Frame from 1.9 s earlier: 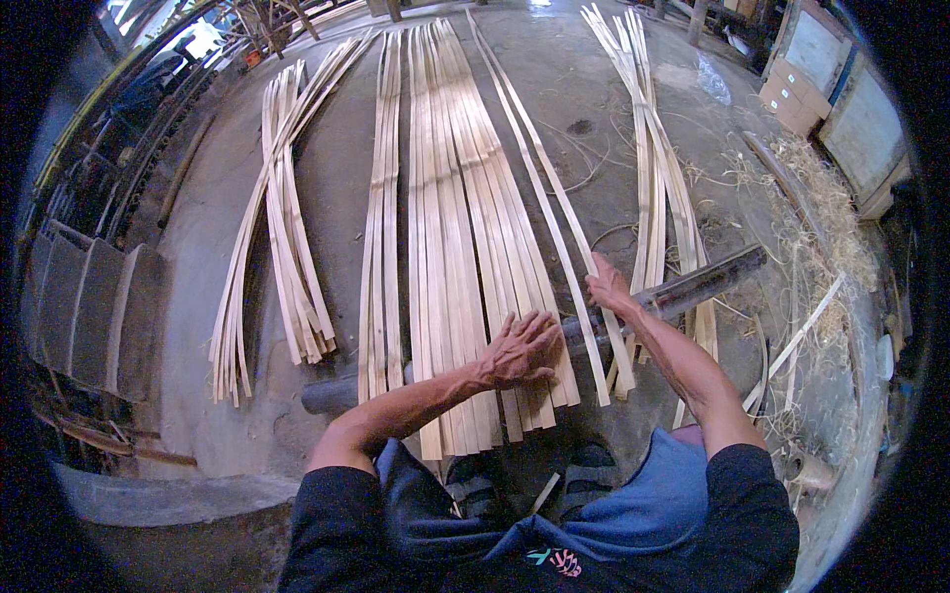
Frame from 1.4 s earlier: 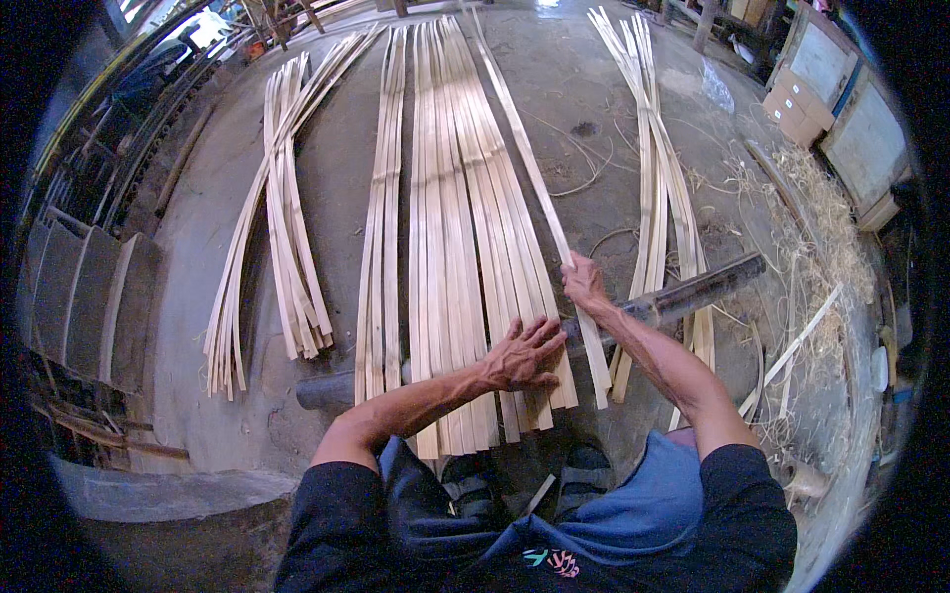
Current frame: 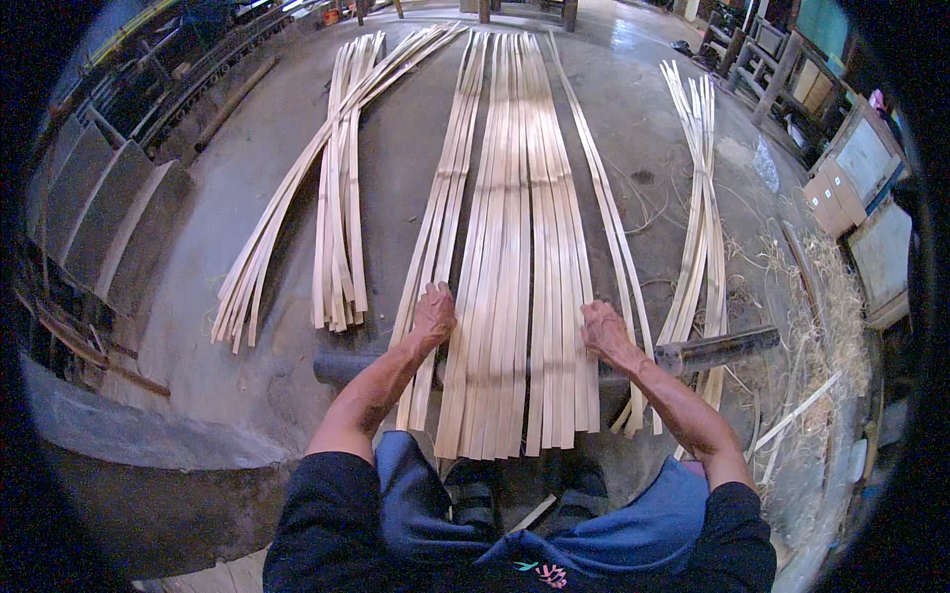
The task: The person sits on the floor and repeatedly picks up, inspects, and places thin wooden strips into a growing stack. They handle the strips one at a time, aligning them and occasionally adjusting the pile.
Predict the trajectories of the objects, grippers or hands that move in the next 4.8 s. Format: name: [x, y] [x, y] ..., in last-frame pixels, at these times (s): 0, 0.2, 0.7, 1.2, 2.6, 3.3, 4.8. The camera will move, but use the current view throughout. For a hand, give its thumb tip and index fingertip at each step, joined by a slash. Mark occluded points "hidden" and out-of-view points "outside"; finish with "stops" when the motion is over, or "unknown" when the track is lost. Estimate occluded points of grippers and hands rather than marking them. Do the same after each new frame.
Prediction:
thin pale wooden strip: [451, 219] [449, 220] [517, 226] [606, 229] [588, 239] [584, 254] [582, 236]
left hand: [446, 311]/[441, 297] [448, 300]/[445, 290] [526, 286]/[511, 280] [579, 306]/[568, 282] [579, 407]/[592, 354] [581, 405]/[597, 357] [590, 406]/[605, 365]
right hand: [586, 326]/[586, 312] [569, 331]/[567, 312] [529, 299]/[512, 307] [603, 279]/[595, 281] [599, 305]/[600, 316] [587, 314]/[582, 315] [472, 326]/[467, 305]

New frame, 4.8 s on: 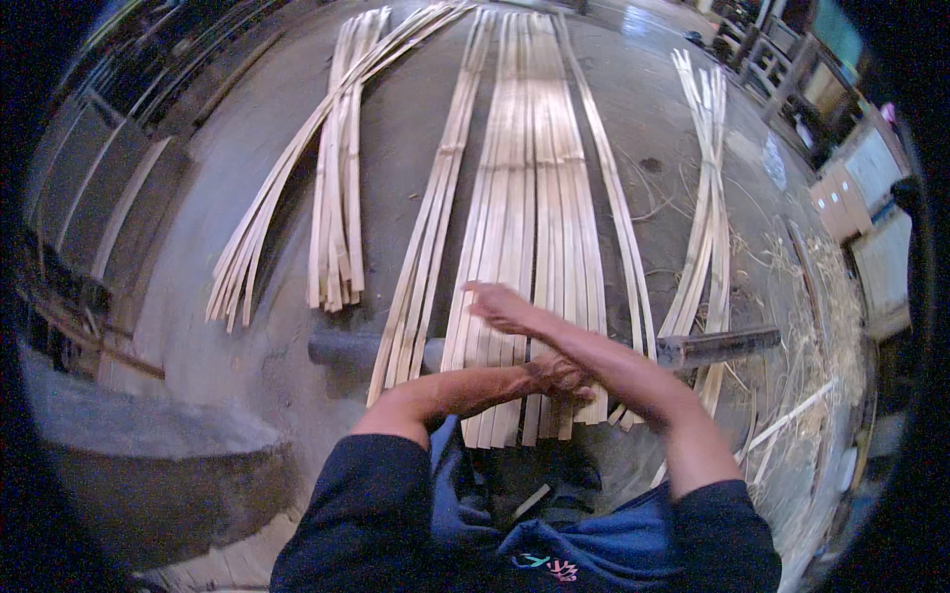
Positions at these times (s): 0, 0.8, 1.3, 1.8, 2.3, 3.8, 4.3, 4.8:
thin pale wooden strip: [447, 205] [464, 195] [632, 188] [603, 233] stops
right hand: [472, 309]/[468, 286] [456, 251]/[453, 247] [637, 219]/[639, 196] [604, 309]/[609, 288] [598, 315]/[604, 292] [604, 304]/[607, 291] [606, 303]/[607, 292] [598, 313]/[601, 308]

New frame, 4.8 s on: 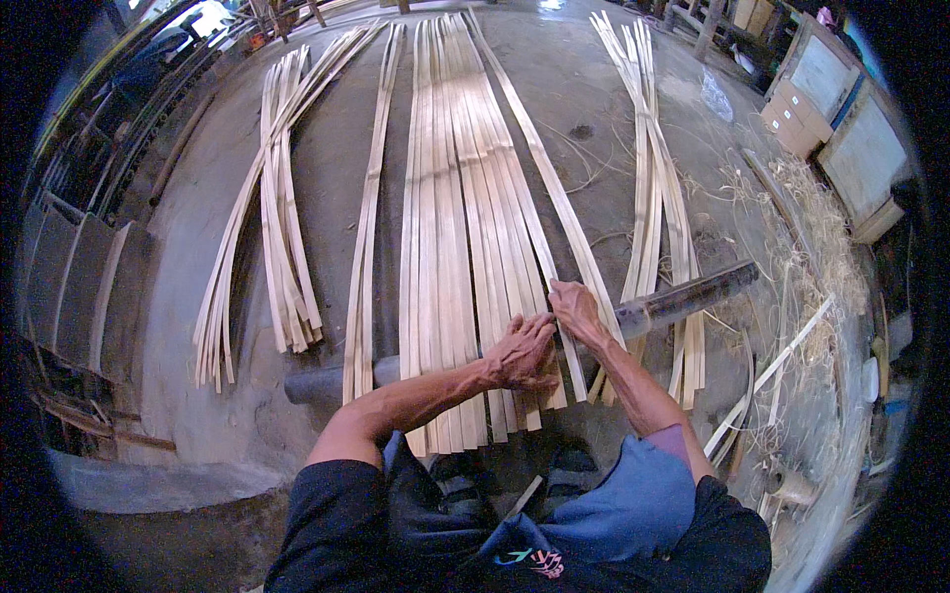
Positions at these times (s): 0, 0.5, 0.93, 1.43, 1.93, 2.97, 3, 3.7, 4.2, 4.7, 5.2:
thin pale wooden strip: [373, 213] [373, 213] [373, 213] [373, 213] [375, 229] [559, 166] [559, 165] [553, 216] [545, 215] [546, 216] [602, 174]
left hand: [552, 380]/[555, 328] [555, 381]/[559, 330] [555, 382]/[560, 327] [547, 352]/[549, 306] [384, 307]/[376, 294] [523, 360]/[520, 312] [533, 362]/[533, 314] [570, 370]/[570, 319] [572, 369]/[563, 311] stops
right hand: [552, 295]/[554, 288] [555, 290]/[560, 290] [557, 289]/[557, 275] [573, 280]/[579, 260] [538, 301]/[535, 289] [566, 236]/[559, 224] [569, 238]/[562, 225] [564, 278]/[565, 285] [557, 287]/[563, 285] [558, 285]/[560, 276] [611, 236]/[618, 219]

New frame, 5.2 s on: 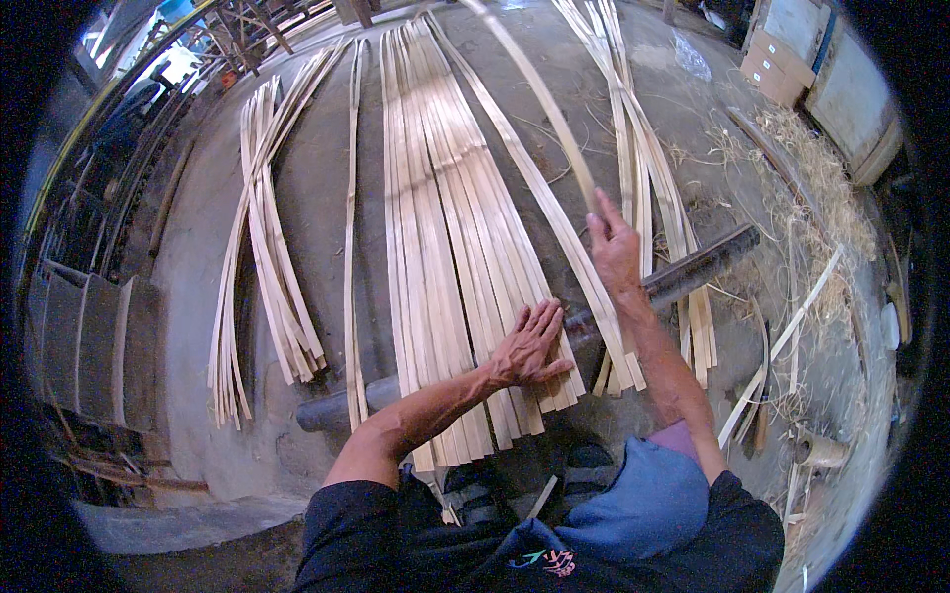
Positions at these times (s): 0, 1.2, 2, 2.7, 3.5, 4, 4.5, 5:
thin pale wooden strip: [554, 199] [554, 199] [554, 199] [532, 181] [547, 187] [513, 175] [511, 187] [531, 178]
thin pale wooden strip: [576, 160] [562, 179] stops
left hand: [571, 365]/[557, 309] [558, 354]/[551, 310] [571, 346]/[553, 294] [578, 351]/[556, 296] [583, 337]/[558, 299] [590, 332]/[566, 290] [570, 348]/[561, 300] [569, 349]/[560, 300]
right hand: [593, 224]/[599, 204] [623, 207]/[628, 190] [589, 303]/[594, 289] [575, 296]/[580, 265] [593, 283]/[593, 266] [567, 275]/[569, 254] [549, 269]/[552, 251] [573, 257]/[574, 243]

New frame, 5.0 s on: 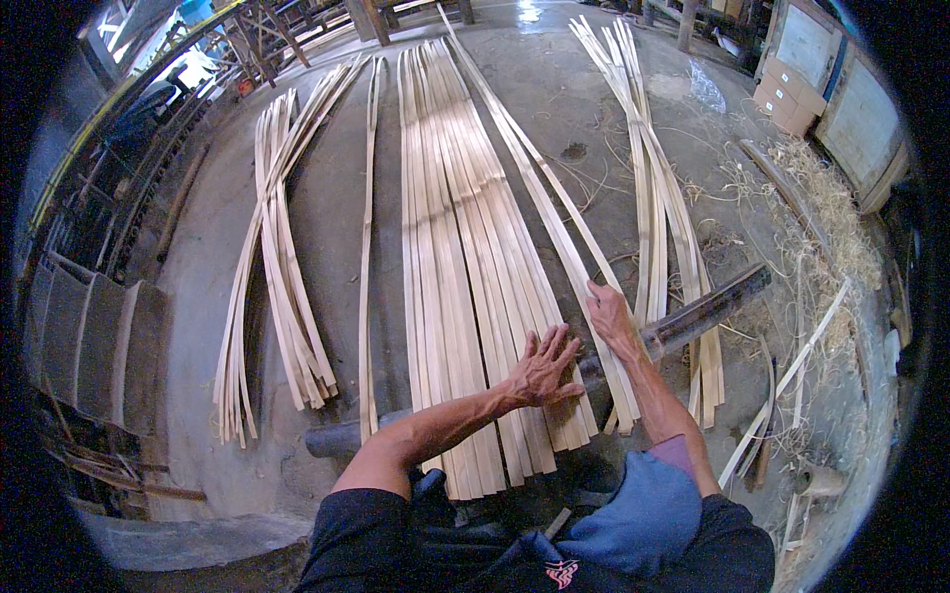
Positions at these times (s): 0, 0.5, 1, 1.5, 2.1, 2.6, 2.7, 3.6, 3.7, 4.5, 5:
thin pale wooden strip: [367, 245] [367, 245] [367, 245] [361, 262] [370, 251] [528, 214] [537, 229] [542, 237] [540, 236] [542, 248] [546, 256]
left hand: [581, 388]/[574, 339] [580, 389]/[573, 340] [578, 387]/[572, 334] [390, 334]/[372, 324] [396, 311]/[395, 307] [540, 315]/[525, 282] [559, 361]/[554, 317] [581, 385]/[578, 336] [582, 384]/[577, 337] [578, 383]/[563, 331] [579, 382]/[562, 330]
right hand: [589, 297]/[590, 282] [598, 302]/[601, 290] [587, 324]/[585, 309] [589, 333]/[585, 315] [493, 372]/[487, 345] [557, 312]/[557, 293] [568, 310]/[565, 296] [577, 329]/[580, 307] [576, 329]/[579, 305] [572, 349]/[578, 323] [576, 339]/[584, 318]

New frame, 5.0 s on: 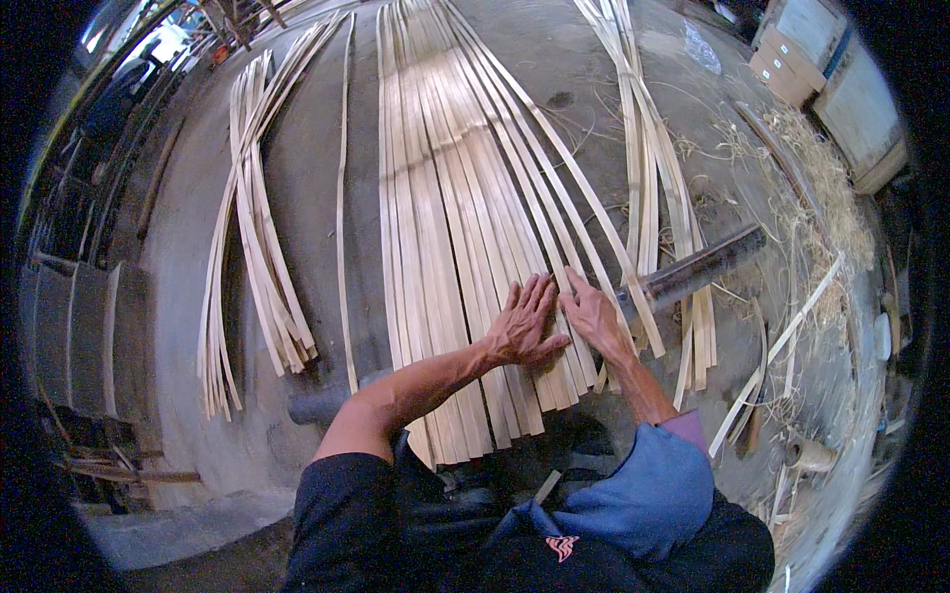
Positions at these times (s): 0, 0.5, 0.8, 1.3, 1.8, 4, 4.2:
thin pale wooden strip: [531, 203] [529, 146] [487, 158] [563, 128] [596, 170] stops
left hand: [567, 338]/[549, 283] [574, 335]/[555, 280] [556, 319]/[546, 268] [462, 295]/[438, 264] [418, 293]/[394, 275] unknown
right hand: [563, 293]/[571, 271] [561, 257]/[572, 227] [541, 255]/[553, 231] [586, 222]/[598, 194] [642, 259]/[645, 241] [669, 254]/[681, 228] [655, 297]/[672, 270]

